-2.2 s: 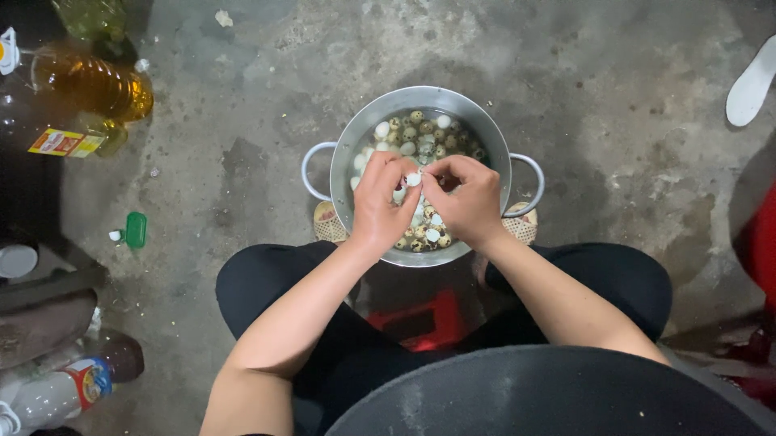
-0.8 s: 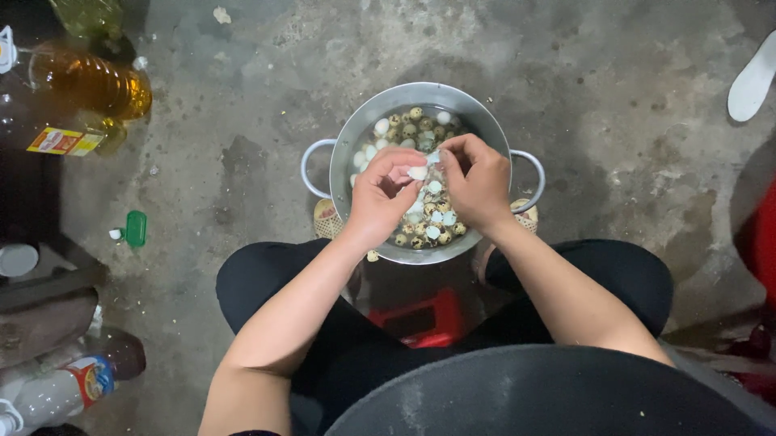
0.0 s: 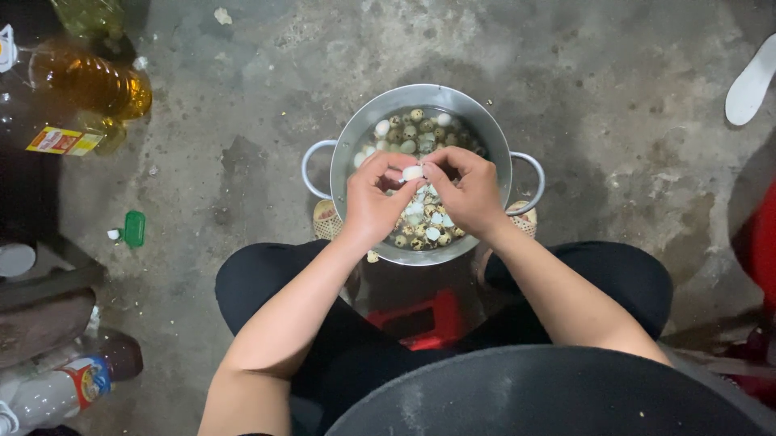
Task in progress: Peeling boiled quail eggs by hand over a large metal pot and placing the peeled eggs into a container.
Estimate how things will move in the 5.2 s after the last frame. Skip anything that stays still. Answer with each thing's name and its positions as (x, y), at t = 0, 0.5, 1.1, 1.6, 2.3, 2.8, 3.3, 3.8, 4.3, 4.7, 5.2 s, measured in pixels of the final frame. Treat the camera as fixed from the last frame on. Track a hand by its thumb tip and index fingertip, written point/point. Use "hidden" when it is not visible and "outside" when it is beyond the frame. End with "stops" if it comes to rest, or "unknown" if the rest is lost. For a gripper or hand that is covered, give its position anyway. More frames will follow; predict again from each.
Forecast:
right hand: (424, 164)/(422, 164) (428, 163)/(423, 163) (429, 162)/(421, 164) (425, 163)/(422, 161) (428, 164)/(423, 160) (428, 165)/(422, 159) (425, 168)/(424, 163) (425, 169)/(424, 163) (441, 154)/(437, 159) (425, 169)/(427, 165) (428, 162)/(426, 164)

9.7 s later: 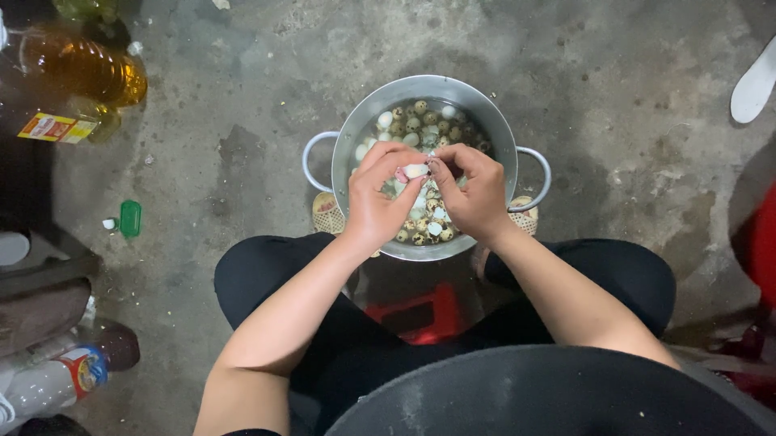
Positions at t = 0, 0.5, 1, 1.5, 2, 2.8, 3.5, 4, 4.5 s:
white partly peeled quail egg: (416, 171) (415, 171) (417, 171) (415, 169) (404, 160) (418, 169) (419, 170) (416, 168) (402, 160)
left hand: (422, 175)/(427, 157) (421, 178)/(429, 157) (423, 178)/(431, 156) (420, 176)/(426, 160) (408, 165)/(413, 151) (420, 174)/(423, 160) (421, 174)/(425, 164) (421, 172)/(419, 156) (409, 162)/(413, 145)
right hand: (433, 157)/(429, 162) (429, 159)/(427, 162) (434, 157)/(429, 165) (445, 149)/(439, 158) (454, 143)/(451, 152) (434, 157)/(429, 162) (437, 157)/(432, 160) (426, 162)/(430, 162) (429, 185)/(429, 183)

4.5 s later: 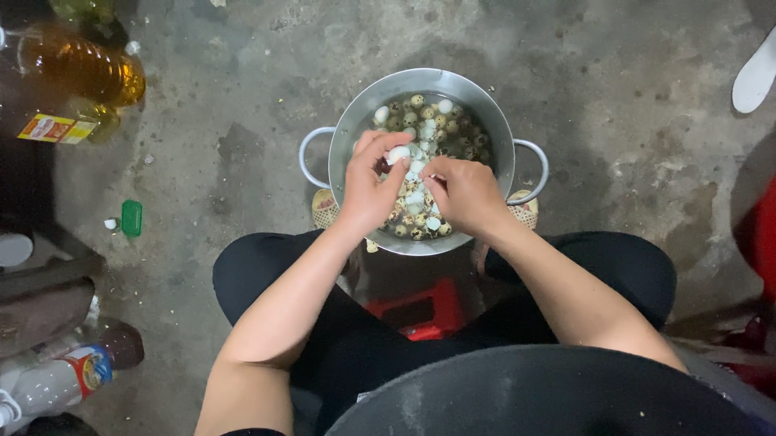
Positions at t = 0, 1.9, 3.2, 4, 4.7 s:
left hand: (405, 158)/(408, 140) (395, 162)/(400, 160) (379, 183)/(387, 168) (391, 212)/(390, 206) (399, 175)/(393, 160)

